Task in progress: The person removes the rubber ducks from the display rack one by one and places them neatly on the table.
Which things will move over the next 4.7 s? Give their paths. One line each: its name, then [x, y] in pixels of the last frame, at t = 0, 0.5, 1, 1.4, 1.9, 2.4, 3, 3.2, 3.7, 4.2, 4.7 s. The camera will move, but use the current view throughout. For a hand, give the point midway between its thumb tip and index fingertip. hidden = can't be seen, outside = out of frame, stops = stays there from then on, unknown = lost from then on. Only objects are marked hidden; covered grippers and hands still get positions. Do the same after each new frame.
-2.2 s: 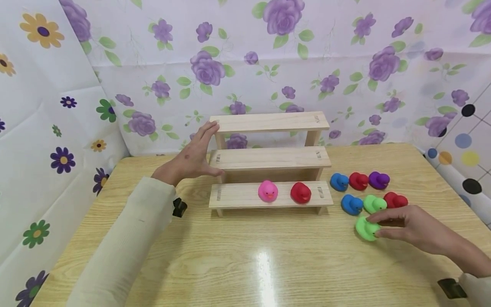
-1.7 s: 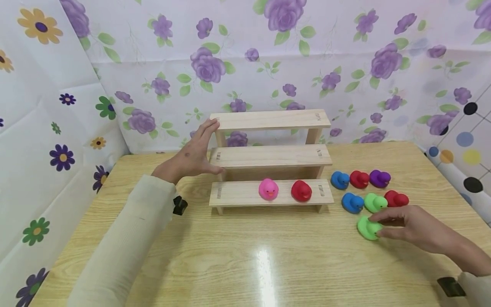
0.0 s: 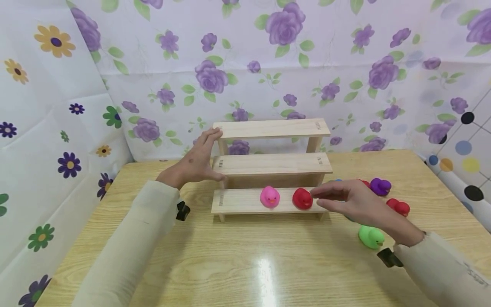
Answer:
pink rubber duck: [270, 197] [270, 197] [270, 197] [269, 197] [269, 197] [269, 198] [278, 191] [285, 188] [307, 187] [330, 188] [343, 194]
right hand: [310, 198] [291, 188] [277, 188] [267, 192] [265, 193] [264, 195] [274, 189] [283, 186] [306, 185] [329, 187] [342, 193]

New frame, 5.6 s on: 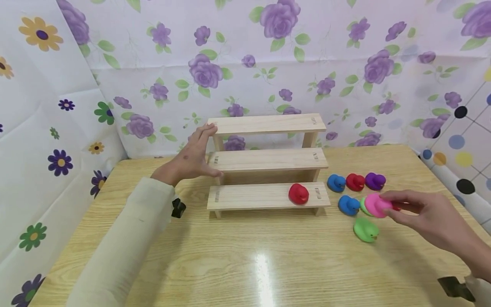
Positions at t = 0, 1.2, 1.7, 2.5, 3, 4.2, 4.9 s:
pink rubber duck: [377, 206] [390, 229] stops
right hand: [376, 204] [386, 229] [384, 228] [366, 205] [328, 193] [297, 192] [299, 194]

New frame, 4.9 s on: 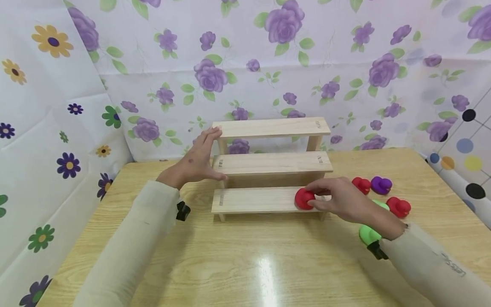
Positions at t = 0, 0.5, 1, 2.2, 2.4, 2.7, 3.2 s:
red rubber duck: [305, 199] [318, 195] [343, 197] [401, 205] [415, 209] [425, 219] [427, 229]
right hand: [303, 198] [317, 195] [342, 196] [403, 203] [415, 207] [425, 217] [424, 227]

